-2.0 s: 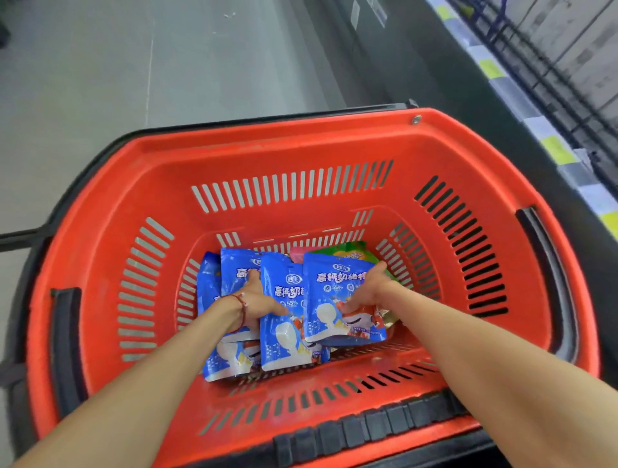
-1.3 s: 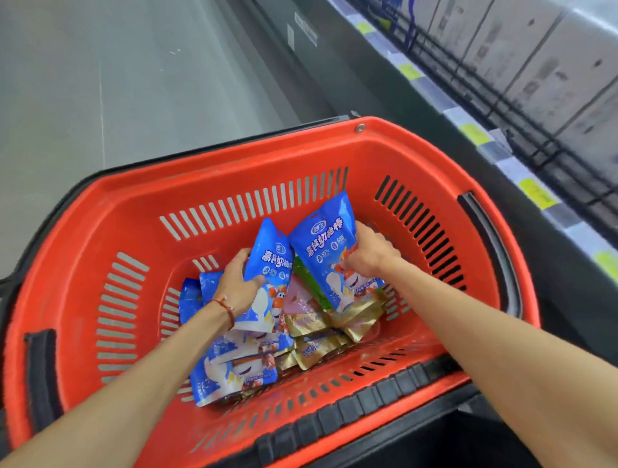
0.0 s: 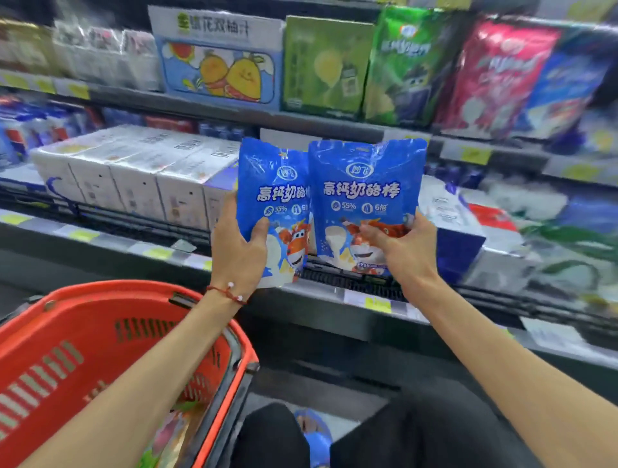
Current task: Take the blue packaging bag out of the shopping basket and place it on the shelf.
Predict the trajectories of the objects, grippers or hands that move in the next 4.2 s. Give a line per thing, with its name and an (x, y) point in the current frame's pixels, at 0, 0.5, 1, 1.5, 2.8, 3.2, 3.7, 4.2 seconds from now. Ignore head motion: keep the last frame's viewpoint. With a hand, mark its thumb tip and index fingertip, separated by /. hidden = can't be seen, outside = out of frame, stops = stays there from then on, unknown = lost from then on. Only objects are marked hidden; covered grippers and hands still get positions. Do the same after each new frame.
blue cheese stick pouch: (365, 206) (493, 182) (616, 152) outside (601, 95) hidden hidden hidden
blue cheese stick pouch: (273, 212) (418, 169) (576, 126) (589, 88) (600, 97) (614, 93) (612, 94) (597, 94)
left hand: (262, 219)/(256, 194) (393, 178)/(388, 155) (530, 129)/(524, 110) (550, 87)/(544, 69) (563, 83)/(555, 71) (583, 75)/(571, 63) (592, 119)/(551, 73) (584, 116)/(541, 78)
right hand: (360, 228)/(375, 211) (488, 208)/(503, 193) (605, 174)/outside outside (608, 119)/outside outside outside outside

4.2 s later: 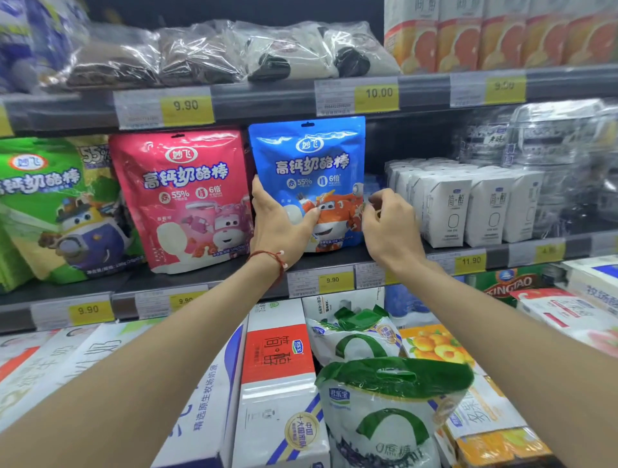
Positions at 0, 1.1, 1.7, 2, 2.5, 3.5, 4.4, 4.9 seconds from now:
left hand: (317, 208)/(255, 175) (295, 242)/(268, 208) (67, 410)/(77, 375) outside unknown
right hand: (370, 201)/(368, 203) (349, 223)/(355, 233) (115, 369)/(122, 348) outside unknown

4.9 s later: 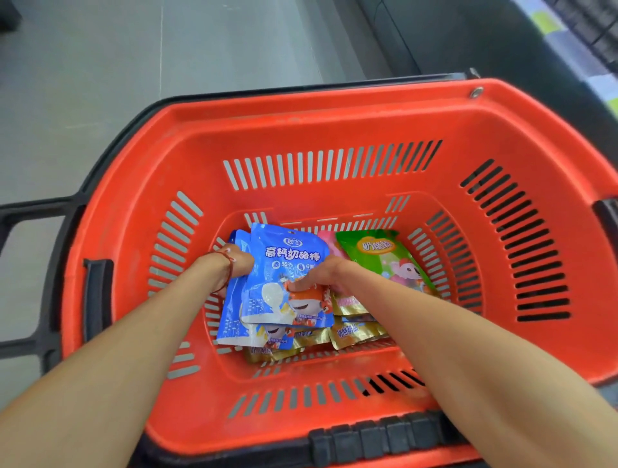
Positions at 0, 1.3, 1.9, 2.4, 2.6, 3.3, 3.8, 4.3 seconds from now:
blue cheese stick pouch: (289, 276) outside hidden hidden hidden hidden hidden hidden
blue cheese stick pouch: (241, 304) (481, 156) hidden hidden hidden hidden hidden hidden
left hand: (243, 268)/(244, 269) (462, 140)/(453, 157) unknown
right hand: (285, 290)/(308, 285) outside unknown

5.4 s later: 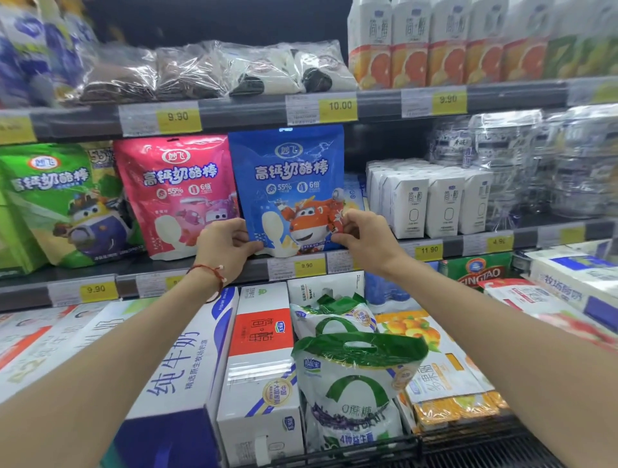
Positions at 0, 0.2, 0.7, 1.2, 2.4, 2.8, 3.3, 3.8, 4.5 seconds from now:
pink cheese stick pouch: (181, 197) (181, 197) (181, 197) (181, 197) (149, 200) (151, 202) (149, 204) (166, 204) (174, 202)
left hand: (262, 244)/(258, 232) (261, 243)/(256, 233) (248, 188)/(251, 192) (236, 207)/(241, 207) (128, 244)/(138, 238) (136, 248)/(138, 241) (120, 217)/(125, 216) (135, 212)/(141, 210) (46, 256)/(42, 233)
right hand: (335, 237)/(339, 236) (342, 235)/(344, 233) (342, 187)/(343, 197) (349, 204)/(352, 208) (217, 237)/(227, 238) (216, 244)/(217, 238) (221, 206)/(223, 205) (233, 199)/(235, 197) (137, 252)/(141, 239)

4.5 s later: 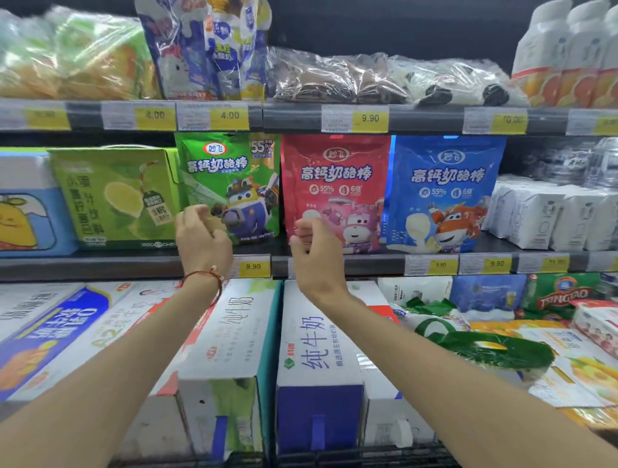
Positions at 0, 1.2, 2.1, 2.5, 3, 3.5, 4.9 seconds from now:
pink cheese stick pouch: (335, 194) (335, 194) (335, 194) (335, 193) (328, 187) (321, 183) (329, 186)
left hand: (212, 232)/(208, 211) (178, 233)/(183, 228) (168, 189)/(172, 181) (256, 212)/(212, 162) (269, 222)/(228, 166) (269, 221)/(227, 168) (353, 222)/(327, 174)
right hand: (296, 236)/(296, 225) (278, 235)/(271, 227) (282, 187)/(276, 186) (317, 236)/(325, 196) (315, 230)/(317, 176) (312, 227)/(312, 169) (409, 223)/(439, 174)

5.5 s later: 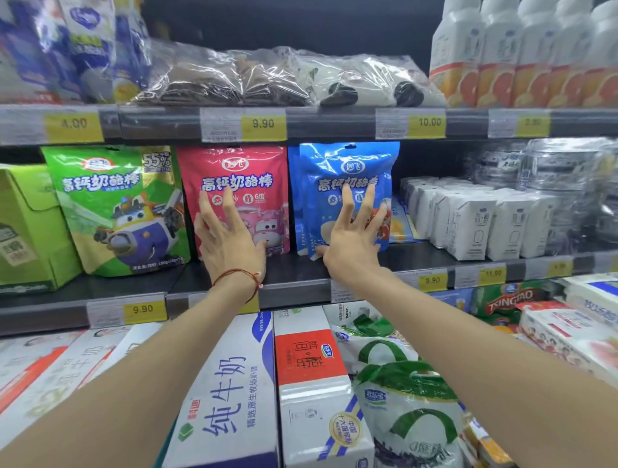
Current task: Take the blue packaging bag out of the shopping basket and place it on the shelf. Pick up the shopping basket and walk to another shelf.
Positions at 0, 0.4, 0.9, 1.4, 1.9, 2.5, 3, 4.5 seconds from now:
left hand: (262, 242)/(227, 189) (257, 240)/(228, 191) (264, 244)/(238, 200) (265, 272)/(259, 243) (202, 287)/(209, 260) unknown
right hand: (320, 250)/(347, 190) (314, 241)/(341, 182) (323, 244)/(341, 192) (329, 257)/(330, 238) (261, 263)/(257, 255) outside unknown

